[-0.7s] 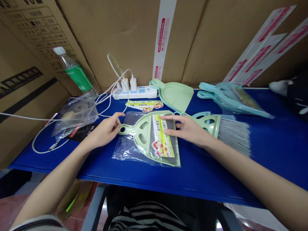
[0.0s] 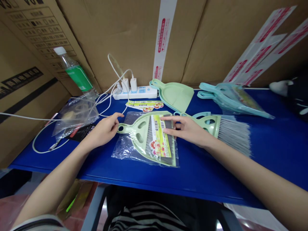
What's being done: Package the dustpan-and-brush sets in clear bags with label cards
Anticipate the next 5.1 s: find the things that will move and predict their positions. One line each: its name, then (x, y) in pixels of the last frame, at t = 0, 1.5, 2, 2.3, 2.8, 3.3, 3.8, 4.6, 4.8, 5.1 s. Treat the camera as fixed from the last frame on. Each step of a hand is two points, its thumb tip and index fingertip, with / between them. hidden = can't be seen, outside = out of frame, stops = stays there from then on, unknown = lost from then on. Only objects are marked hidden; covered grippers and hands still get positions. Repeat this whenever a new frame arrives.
yellow and white label card: (160, 137) (161, 134) (155, 134) (154, 134) stops
clear plastic bag: (145, 139) (153, 140) stops
left hand: (116, 125)/(124, 118) (114, 122)/(121, 120) (113, 123)/(121, 120) (113, 122)/(121, 120) (113, 122)/(121, 120) (112, 122)/(120, 121) (123, 123)/(121, 127) (125, 131)/(127, 127) (125, 131)/(128, 128) (125, 131)/(130, 127)
right hand: (162, 130)/(155, 121) (167, 129)/(158, 122) (160, 132)/(156, 125) (163, 130)/(156, 126) (172, 124)/(166, 124) (174, 126)/(168, 125) (173, 126)/(169, 119) stops

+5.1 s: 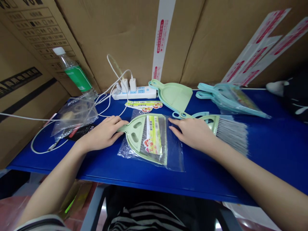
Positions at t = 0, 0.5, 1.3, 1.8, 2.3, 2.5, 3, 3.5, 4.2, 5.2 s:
green dustpan-and-brush set: (144, 137) (143, 137) (144, 139) (145, 140) (148, 135) (149, 134) (149, 133) stops
left hand: (124, 131)/(129, 127) (123, 128)/(130, 126) (115, 127)/(132, 122) (131, 156)/(134, 149) (129, 143)/(130, 147) (127, 137)/(130, 143) (129, 137)/(129, 140) (129, 133)/(130, 133) (128, 131)/(132, 131) (128, 134)/(135, 131)
right hand: (171, 126)/(169, 121) (172, 123)/(170, 119) (176, 126)/(175, 127) (174, 125)/(174, 130) (181, 132)/(183, 135) (185, 138)/(187, 138) (172, 127)/(171, 128) (173, 137)/(176, 139) (169, 133)/(176, 136) (170, 142)/(176, 140)

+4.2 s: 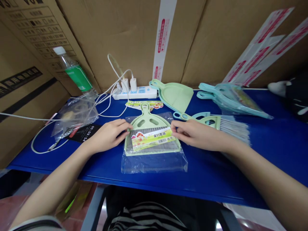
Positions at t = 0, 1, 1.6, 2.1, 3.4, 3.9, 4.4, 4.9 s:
left hand: (128, 131)/(133, 131) (129, 134)/(135, 131) (130, 138)/(136, 135) (134, 143)/(136, 136) stops
right hand: (170, 134)/(177, 136) (171, 143)/(177, 140) (172, 149)/(176, 141) (172, 151)/(177, 142) (170, 146)/(178, 141) stops

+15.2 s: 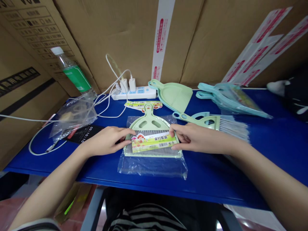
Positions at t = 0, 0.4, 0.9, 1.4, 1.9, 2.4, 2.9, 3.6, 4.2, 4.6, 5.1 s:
left hand: (131, 141)/(136, 136) (131, 141)/(136, 136) (132, 141)/(137, 136) (131, 141)/(136, 136) (131, 141)/(136, 136) (132, 141)/(136, 136) (131, 141)/(136, 136) (128, 180)/(133, 160) (125, 151)/(122, 157) (133, 164)/(137, 154) (134, 162)/(133, 164)
right hand: (169, 148)/(174, 141) (169, 147)/(174, 141) (170, 147)/(175, 141) (169, 147)/(173, 140) (170, 147)/(172, 141) (169, 146)/(175, 142) (168, 149)/(158, 133) (172, 157)/(169, 158) (163, 168)/(170, 161) (168, 183)/(164, 160) (166, 186)/(160, 160)

